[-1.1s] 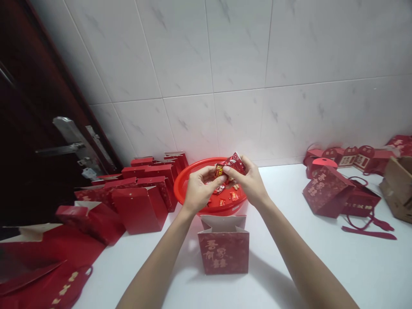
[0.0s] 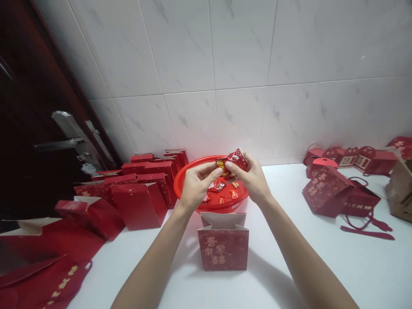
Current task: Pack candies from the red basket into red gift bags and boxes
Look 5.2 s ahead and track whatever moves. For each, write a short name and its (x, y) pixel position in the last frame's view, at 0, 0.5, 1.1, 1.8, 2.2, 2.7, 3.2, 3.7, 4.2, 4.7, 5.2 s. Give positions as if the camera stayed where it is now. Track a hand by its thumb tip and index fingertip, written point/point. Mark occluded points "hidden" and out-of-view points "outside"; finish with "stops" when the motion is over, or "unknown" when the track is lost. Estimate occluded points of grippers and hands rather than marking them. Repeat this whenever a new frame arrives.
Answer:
left hand: (227, 169)/(225, 162) (224, 169)/(221, 164) (217, 162)/(214, 166) (215, 164)/(210, 164) (219, 168)/(220, 162) (219, 172)/(224, 164) (219, 172)/(218, 168) (219, 172)/(218, 168) (216, 168)/(216, 163) (217, 167)/(214, 161) (208, 189)/(208, 198)
right hand: (225, 161)/(232, 161) (221, 169)/(231, 163) (224, 169)/(227, 161) (220, 174)/(224, 163) (218, 176)/(224, 161) (218, 177)/(224, 158) (218, 174)/(225, 154) (217, 175)/(224, 153) (218, 174)/(223, 158) (221, 173)/(222, 158) (240, 179)/(237, 161)

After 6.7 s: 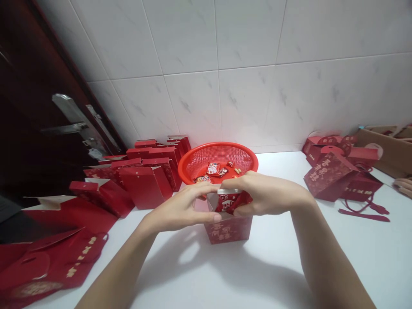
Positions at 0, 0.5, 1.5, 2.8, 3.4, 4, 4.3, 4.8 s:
red gift bag with gold characters: (229, 226) (229, 226) (228, 222) (246, 222) (247, 222) (243, 237) (242, 234) (244, 226)
small red wrapped candy: hidden hidden hidden (179, 215) (187, 218) hidden hidden hidden
left hand: (222, 217)/(229, 193) (222, 221)/(230, 192) (226, 217)/(229, 197) (188, 207)/(179, 213) (187, 224)/(193, 217) (226, 226)/(222, 225) (228, 225)/(239, 211) (231, 219)/(241, 208)
right hand: (238, 212)/(233, 207) (234, 210)/(227, 213) (244, 218)/(237, 179) (255, 202)/(256, 205) (255, 205)/(254, 189) (251, 248)/(253, 202) (247, 232)/(249, 196) (251, 225)/(260, 189)

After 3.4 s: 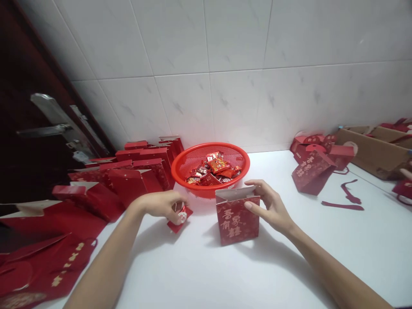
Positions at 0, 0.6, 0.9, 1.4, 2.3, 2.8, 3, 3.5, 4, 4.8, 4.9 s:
red gift bag with gold characters: (238, 217) (233, 231) (232, 228) (233, 220) (227, 239) (226, 230) (226, 225) (231, 224) (232, 222) (231, 218) (231, 217)
left hand: (180, 224)/(186, 216) (216, 221)/(214, 221) (219, 220)/(230, 207) (222, 214)/(232, 203) (222, 245)/(248, 224) (219, 219)/(234, 231) (217, 212)/(232, 219) (223, 215)/(232, 216) (222, 220)/(229, 199) (218, 197)/(226, 189) (219, 199)/(225, 188)
right hand: (245, 201)/(244, 186) (241, 240)/(242, 197) (238, 226)/(239, 192) (242, 219)/(248, 185) (243, 243)/(233, 204) (242, 243)/(230, 227) (241, 241)/(236, 228) (240, 233)/(238, 214) (243, 214)/(241, 201) (243, 203)/(242, 207) (243, 202)/(241, 204)

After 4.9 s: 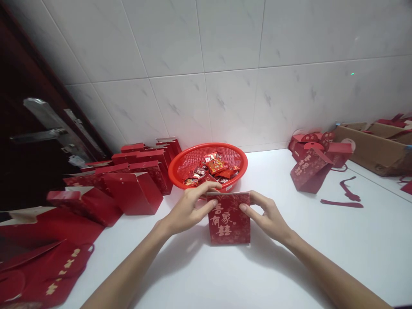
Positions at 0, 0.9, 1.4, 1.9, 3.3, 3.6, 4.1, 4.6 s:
red gift bag with gold characters: (229, 219) (229, 221) (229, 220) (277, 172) (296, 172) stops
red gift bag with handle slot: (134, 192) (134, 192) (134, 192) (134, 192) (134, 192) (132, 197) (136, 200) (210, 222)
left hand: (216, 201)/(222, 190) (218, 203)/(225, 201) (219, 201)/(226, 193) (219, 197)/(222, 182) (80, 219)/(83, 211) (134, 192)/(102, 175) (114, 189)/(119, 179) (193, 199)/(203, 195)
right hand: (240, 204)/(239, 206) (243, 212)/(236, 192) (246, 205)/(234, 194) (295, 164)/(291, 167) (270, 187)/(270, 181) (268, 186)/(268, 180) (265, 185)/(263, 177) (249, 190)/(246, 184)

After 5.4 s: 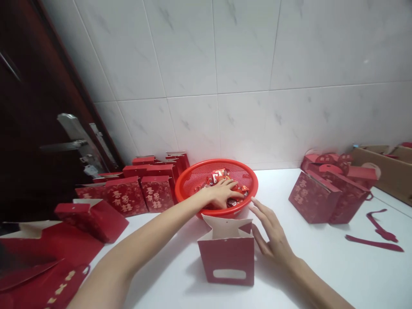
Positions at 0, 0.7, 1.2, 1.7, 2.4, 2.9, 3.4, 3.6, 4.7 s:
left hand: (230, 211)/(243, 198) (201, 184)/(205, 183) (224, 209)/(228, 198) (226, 181)/(230, 171) (217, 179)/(220, 180) (212, 176)/(217, 177) (233, 190)/(244, 191) (232, 196)/(247, 195) (211, 180)/(213, 177)
right hand: (255, 224)/(248, 206) (250, 226)/(239, 205) stops

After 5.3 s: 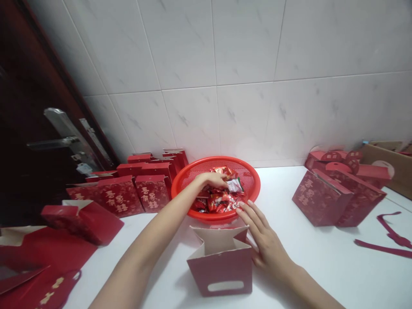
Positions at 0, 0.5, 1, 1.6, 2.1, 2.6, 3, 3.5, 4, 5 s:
red plastic basket: (216, 188) (216, 188) (216, 188) (222, 187) (218, 190) (222, 190) (226, 191) (228, 191) (225, 191) (221, 192)
pile of wrapped candies: (219, 190) (222, 190) (222, 191) (226, 189) (228, 193) (225, 194) (230, 195) (231, 195) (226, 190) (218, 194)
right hand: (251, 232)/(237, 210) (253, 235)/(236, 211) (252, 236)/(237, 211) (253, 236)/(235, 213) (252, 228)/(240, 209) (253, 232)/(239, 214) (253, 239)/(238, 222) (249, 241)/(236, 223) (252, 233)/(238, 215) (224, 183)/(222, 169)

